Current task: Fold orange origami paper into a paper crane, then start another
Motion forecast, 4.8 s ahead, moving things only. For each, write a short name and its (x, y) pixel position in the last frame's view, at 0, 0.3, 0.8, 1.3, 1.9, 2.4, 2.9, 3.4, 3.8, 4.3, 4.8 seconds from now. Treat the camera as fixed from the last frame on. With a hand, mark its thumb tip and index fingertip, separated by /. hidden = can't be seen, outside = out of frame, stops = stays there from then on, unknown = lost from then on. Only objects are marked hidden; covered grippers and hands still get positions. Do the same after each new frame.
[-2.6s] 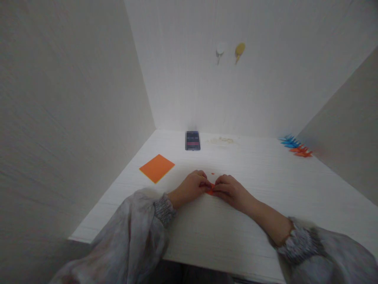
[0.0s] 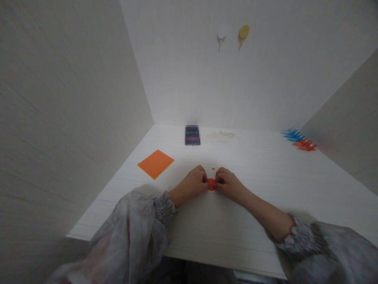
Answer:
left hand: (210, 184)/(206, 187) (212, 183)/(206, 187) (211, 184)/(209, 176) (210, 184)/(208, 176) (209, 183)/(209, 176) (210, 183)/(210, 177) (207, 185)/(209, 176) (204, 186)/(207, 177) (211, 184)/(208, 175) (212, 184)/(210, 180) (210, 183)/(215, 184)
right hand: (215, 184)/(219, 187) (213, 184)/(218, 187) (213, 185)/(216, 186) (211, 185)/(214, 184) (216, 185)/(216, 184) (210, 186)/(213, 183) (212, 186)/(214, 184) (215, 187)/(215, 185) (212, 186)/(213, 182) (210, 185)/(213, 180) (216, 179)/(214, 177)

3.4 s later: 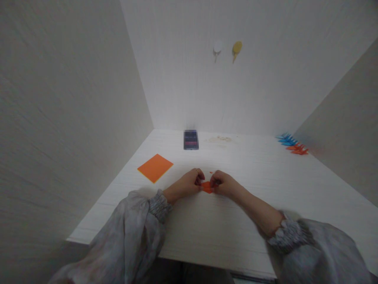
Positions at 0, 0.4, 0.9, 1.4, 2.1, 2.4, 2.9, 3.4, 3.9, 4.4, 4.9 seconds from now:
left hand: (200, 189)/(204, 180) (208, 187)/(205, 178) (208, 187)/(207, 183) (206, 185)/(211, 187) (208, 187)/(211, 187) (206, 187)/(213, 185) (208, 188)/(213, 182) (208, 191)/(210, 182) (209, 193)/(211, 183) (209, 192)/(213, 187) (207, 193)/(212, 195)
right hand: (211, 190)/(211, 188) (208, 189)/(210, 185) (207, 188)/(210, 183) (213, 182)/(211, 180) (215, 190)/(212, 188) (211, 192)/(208, 194) (213, 195)/(210, 197) (211, 193)/(210, 196) (211, 191)/(211, 195) stops

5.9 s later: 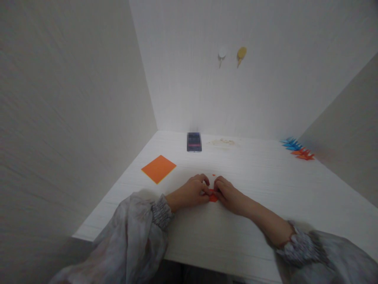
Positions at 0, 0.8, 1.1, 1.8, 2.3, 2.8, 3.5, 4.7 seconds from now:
left hand: (210, 199)/(214, 199) (215, 200)/(211, 200) (215, 199)/(210, 200) (213, 196)/(209, 197) (212, 196)/(207, 195) (213, 197)/(208, 194) (212, 196)/(208, 195) (211, 199)/(211, 193)

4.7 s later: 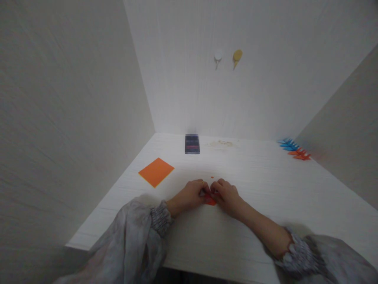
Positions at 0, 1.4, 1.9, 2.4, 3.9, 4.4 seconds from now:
left hand: (210, 201)/(210, 195) (210, 201)/(211, 192) (207, 201)/(212, 195) (211, 209)/(213, 194) (209, 198)/(212, 196) (210, 200)/(212, 195)
right hand: (213, 194)/(212, 193) (214, 194)/(212, 193) (217, 199)/(214, 202) stops

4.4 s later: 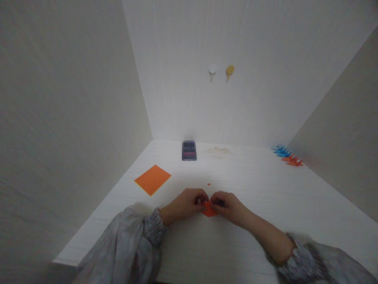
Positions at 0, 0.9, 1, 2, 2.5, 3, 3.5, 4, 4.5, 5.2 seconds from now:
partly folded orange origami paper: (209, 209) (206, 201) (206, 201) (210, 212) (209, 215) stops
left hand: (206, 209)/(208, 203) (203, 200)/(206, 201) (203, 200)/(207, 201) (206, 210)/(207, 208) (203, 210)/(209, 211) (203, 208)/(208, 209) (201, 210)/(204, 211) (200, 212)/(204, 213) (201, 213)/(201, 213) (202, 214)/(200, 213)
right hand: (213, 206)/(211, 208) (214, 201)/(211, 204) (214, 201)/(211, 204) (212, 210)/(211, 211) (213, 210)/(210, 211) (213, 207)/(210, 210) (213, 213)/(210, 215) (214, 214)/(210, 216) (214, 214)/(212, 217) (213, 213)/(213, 218)

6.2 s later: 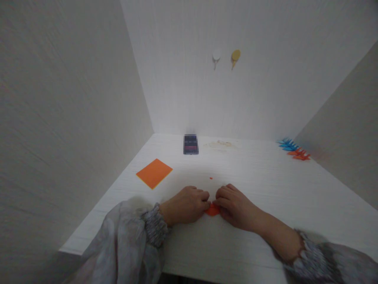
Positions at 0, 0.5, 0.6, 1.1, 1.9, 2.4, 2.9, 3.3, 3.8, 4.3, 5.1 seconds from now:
partly folded orange origami paper: (213, 210) (213, 210) (213, 210) (214, 209) (215, 209) (213, 210) (210, 209) (213, 210) (215, 210) (214, 211) (213, 200)
left hand: (208, 209)/(206, 208) (206, 210)/(204, 209) (208, 209)/(204, 209) (208, 210)/(205, 210) (209, 210)/(206, 210) (206, 210)/(206, 209) (200, 208)/(201, 209) (207, 213)/(213, 208) (211, 210)/(209, 208) (215, 218)/(216, 211) (215, 204)/(211, 203)
right hand: (221, 208)/(215, 209) (220, 210)/(218, 212) (221, 211)/(218, 213) (225, 210)/(215, 208) (225, 210)/(217, 205) (221, 213)/(215, 210) (221, 213)/(215, 209) (220, 214)/(214, 210) (221, 210)/(219, 211) (221, 205)/(218, 206) (218, 203)/(215, 200)

